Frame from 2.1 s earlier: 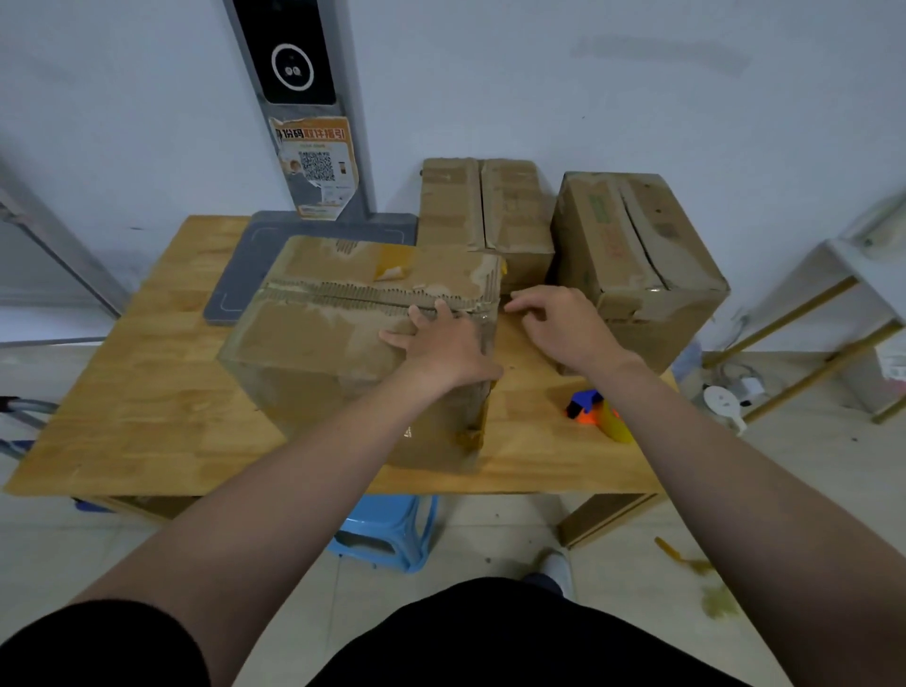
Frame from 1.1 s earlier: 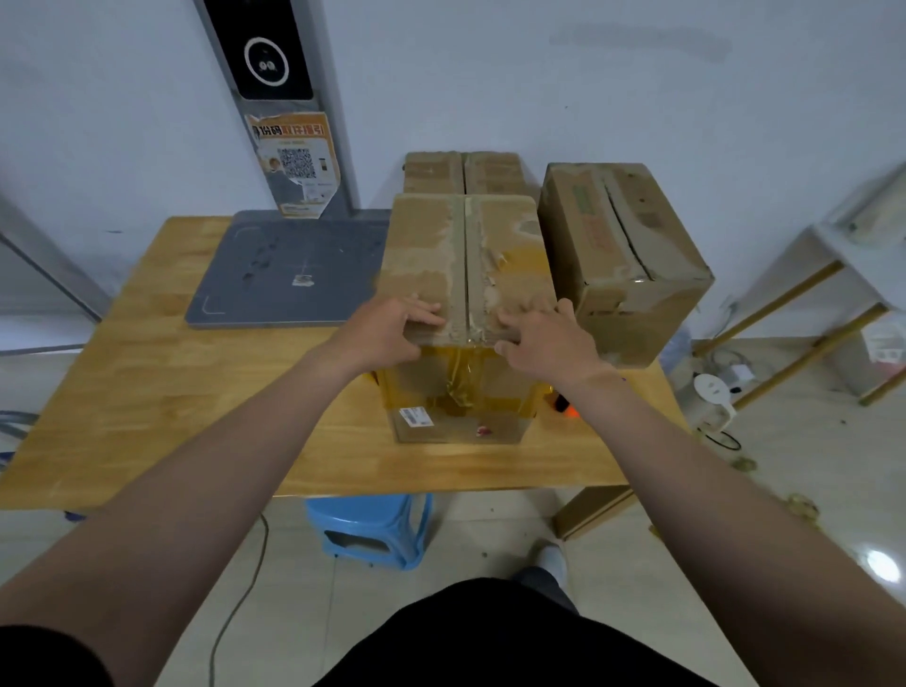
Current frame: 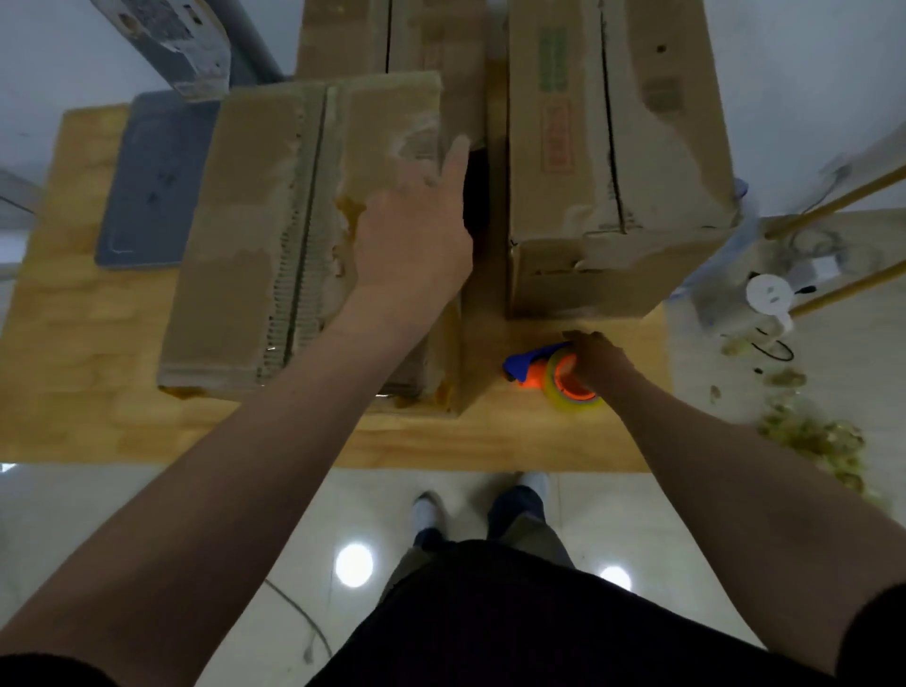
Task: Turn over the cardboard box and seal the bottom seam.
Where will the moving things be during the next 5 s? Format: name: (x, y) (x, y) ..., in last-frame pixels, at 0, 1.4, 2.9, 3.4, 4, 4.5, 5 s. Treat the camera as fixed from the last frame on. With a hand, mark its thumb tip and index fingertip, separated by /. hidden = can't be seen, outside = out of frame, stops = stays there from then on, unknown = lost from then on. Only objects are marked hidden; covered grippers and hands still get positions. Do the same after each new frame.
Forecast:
cardboard box with yellow tape: (311, 244) (298, 331) (298, 331) (298, 331) (296, 324) (307, 313) (300, 316)
blue and orange tape dispenser: (558, 374) (120, 480) (226, 530) (248, 492) (256, 476) stops
left hand: (449, 217)/(448, 134) (120, 292)/(124, 340) (112, 373)/(142, 395) (164, 362)/(192, 393) (139, 351)/(140, 311) (255, 397)/(203, 281) (179, 406)/(191, 329)
right hand: (572, 361)/(565, 333) (409, 341)/(367, 252) (399, 448)/(366, 365) (421, 421)/(353, 354) (421, 419)/(365, 343) (419, 420)/(372, 352) (417, 416)/(367, 351)

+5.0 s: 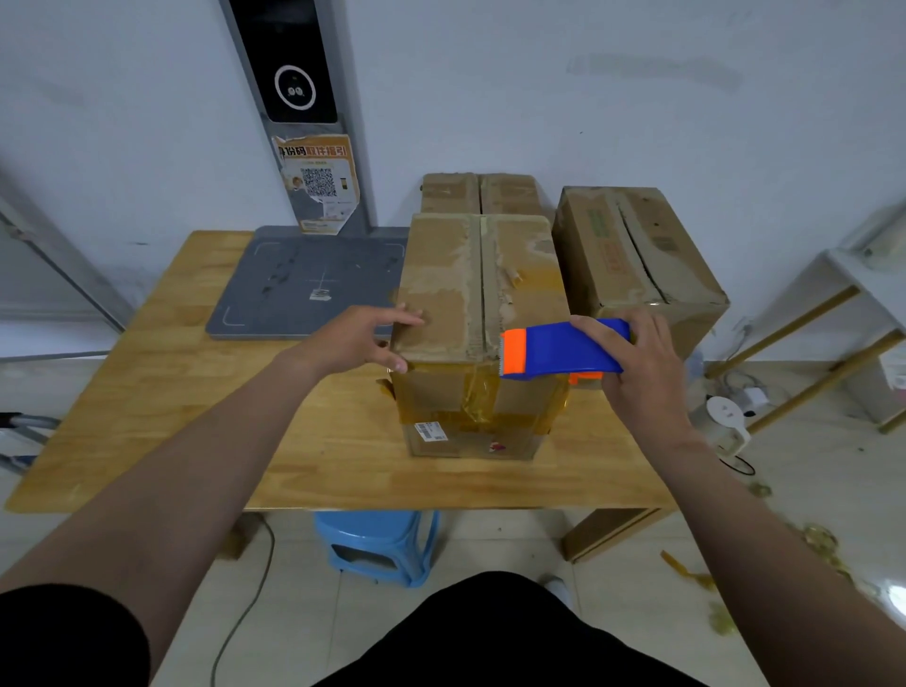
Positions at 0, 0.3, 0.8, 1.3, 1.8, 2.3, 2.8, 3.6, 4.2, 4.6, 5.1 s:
blue and orange tape dispenser: (565, 350) (565, 349) (565, 347) (568, 352) (611, 354) (638, 350) (634, 352) (633, 355) (656, 358) (659, 359) (683, 358)
left hand: (407, 375)/(425, 323) (423, 370)/(437, 318) (485, 369)/(494, 311) (500, 373)/(498, 308) (493, 376)/(496, 303) (509, 377)/(496, 305) (544, 381)/(513, 301) (556, 372)/(552, 309) (569, 367)/(561, 313) (589, 370)/(568, 306) (585, 368)/(569, 307)
right hand: (604, 360)/(584, 314) (603, 358)/(583, 314) (598, 352)/(583, 311) (599, 361)/(580, 315) (650, 363)/(628, 321) (660, 356)/(648, 318) (658, 363)/(647, 323) (661, 372)/(650, 325) (671, 369)/(660, 325) (674, 371)/(661, 328) (709, 369)/(690, 325)

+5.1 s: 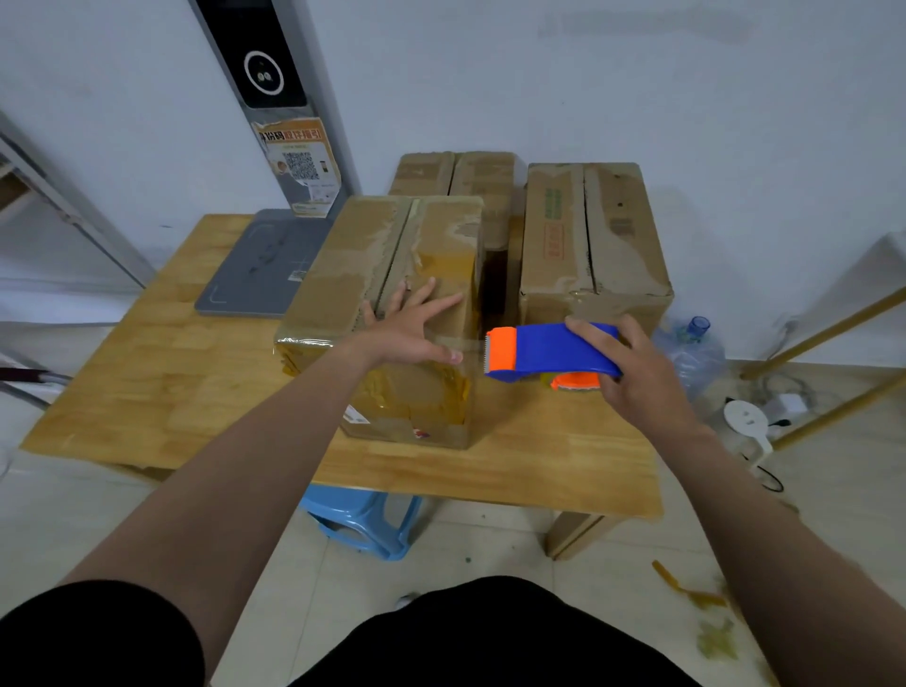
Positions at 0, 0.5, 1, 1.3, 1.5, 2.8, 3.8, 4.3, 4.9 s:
cardboard box with yellow tape: (388, 317) (388, 315) (387, 310) (391, 302) (393, 297) (351, 306) (346, 320) (365, 318) (367, 320)
blue and orange tape dispenser: (552, 354) (546, 365) (573, 413) (549, 436) (542, 436) (508, 429) stops
left hand: (461, 359)/(460, 295) (464, 359)/(463, 294) (464, 360)/(465, 295) (466, 362)/(465, 295) (465, 362)/(464, 295) (331, 371)/(344, 327) (321, 371)/(320, 318) (317, 321)/(282, 286) (298, 316)/(273, 305)
right hand: (596, 367)/(574, 318) (582, 372)/(556, 328) (613, 407)/(581, 373) (583, 434)/(570, 413) (567, 438)/(566, 412) (325, 361)/(350, 324) (361, 353)/(400, 320) (425, 327)/(473, 312) (439, 329)/(493, 342)

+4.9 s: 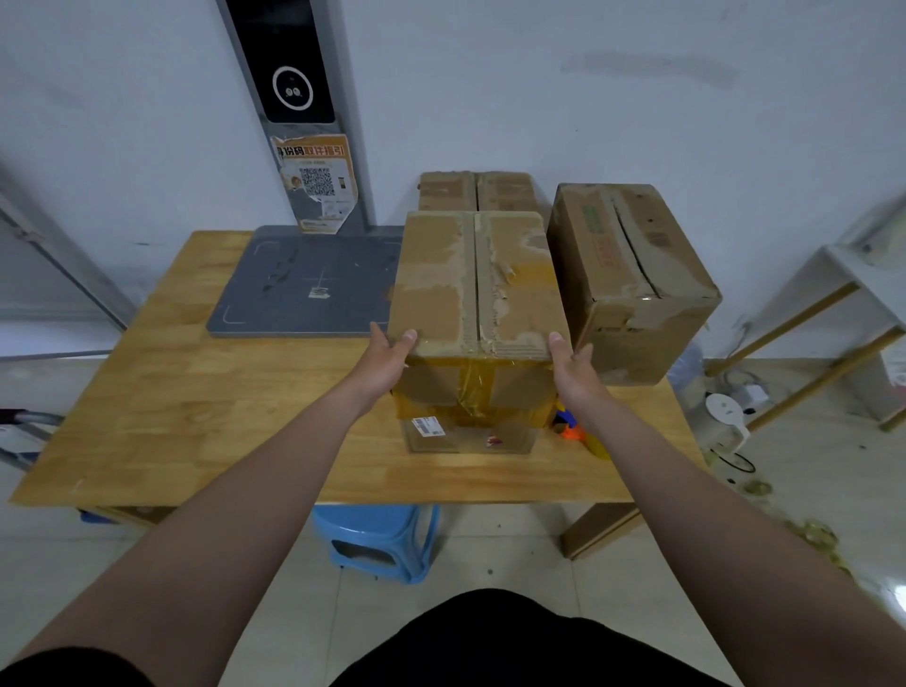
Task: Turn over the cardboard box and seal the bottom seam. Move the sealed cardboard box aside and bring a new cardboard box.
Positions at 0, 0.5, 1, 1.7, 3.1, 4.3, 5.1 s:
cardboard box with yellow tape: (476, 329) (475, 328) (476, 328) (474, 325) (472, 325) (389, 312) (282, 246)
left hand: (413, 327)/(370, 318) (465, 352)/(452, 298) (405, 374)/(433, 310) (457, 375)/(471, 320) (472, 330)/(483, 316) (388, 277)/(309, 250) (228, 226)/(216, 206)
right hand: (555, 334)/(589, 345) (467, 339)/(473, 316) (469, 366)/(472, 315) (470, 365)/(455, 337) (526, 332)/(525, 302) (460, 281)/(449, 237) (276, 233)/(283, 208)

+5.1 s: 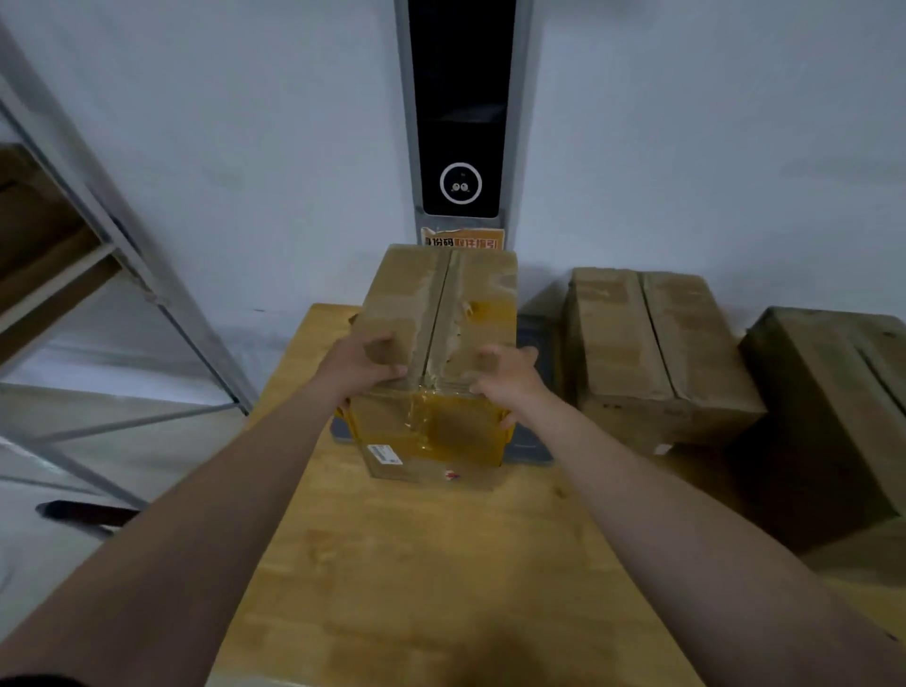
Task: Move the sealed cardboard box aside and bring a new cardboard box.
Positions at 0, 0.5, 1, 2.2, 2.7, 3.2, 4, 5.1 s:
cardboard box with yellow tape: (436, 360) (422, 320) (412, 322) (402, 314) stops
low brown cardboard box: (657, 354) (657, 354) (657, 354) (642, 354) (651, 407) (645, 510) (610, 527) (523, 527)
left hand: (411, 367)/(392, 333) (388, 313)/(365, 274) (410, 313)/(395, 289) (635, 392)/(599, 350) (641, 451)/(601, 418) (597, 594)/(564, 529) (736, 669)/(655, 562) (471, 663)/(488, 569)
right hand: (473, 386)/(476, 349) (437, 328)/(451, 288) (471, 326)/(498, 295) (708, 397)/(711, 376) (722, 476)/(725, 447) (711, 643)/(721, 593) (750, 614)/(715, 578) (645, 635)/(653, 574)

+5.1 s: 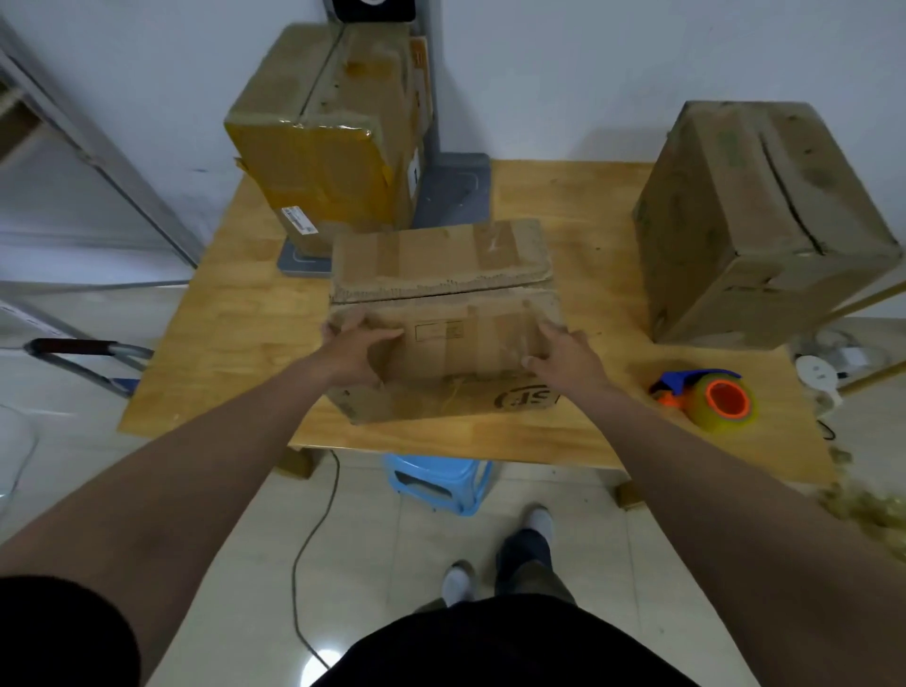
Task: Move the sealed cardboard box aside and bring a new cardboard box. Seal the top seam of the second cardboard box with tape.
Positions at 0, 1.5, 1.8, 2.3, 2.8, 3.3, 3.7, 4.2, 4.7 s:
low brown cardboard box: (444, 319) (502, 320) (505, 319) (521, 335) stops
blue and orange tape dispenser: (708, 398) (689, 398) (690, 372) (684, 248) (586, 205) (553, 209) (529, 243) (533, 264) (496, 276)
left hand: (383, 392)/(400, 333) (656, 329)/(650, 305) (660, 325)/(655, 307) (617, 198)/(629, 226) (546, 148)/(554, 174) (483, 195)/(483, 212) (455, 235)/(452, 259) (383, 264)/(378, 287) (373, 289)/(366, 308)
right hand: (519, 362)/(536, 326) (722, 394)/(716, 380) (719, 375)/(716, 367) (705, 277)/(717, 248) (611, 229)/(622, 193) (593, 233)/(589, 165) (569, 262)/(557, 206) (572, 279)/(558, 229) (526, 287)/(520, 244)

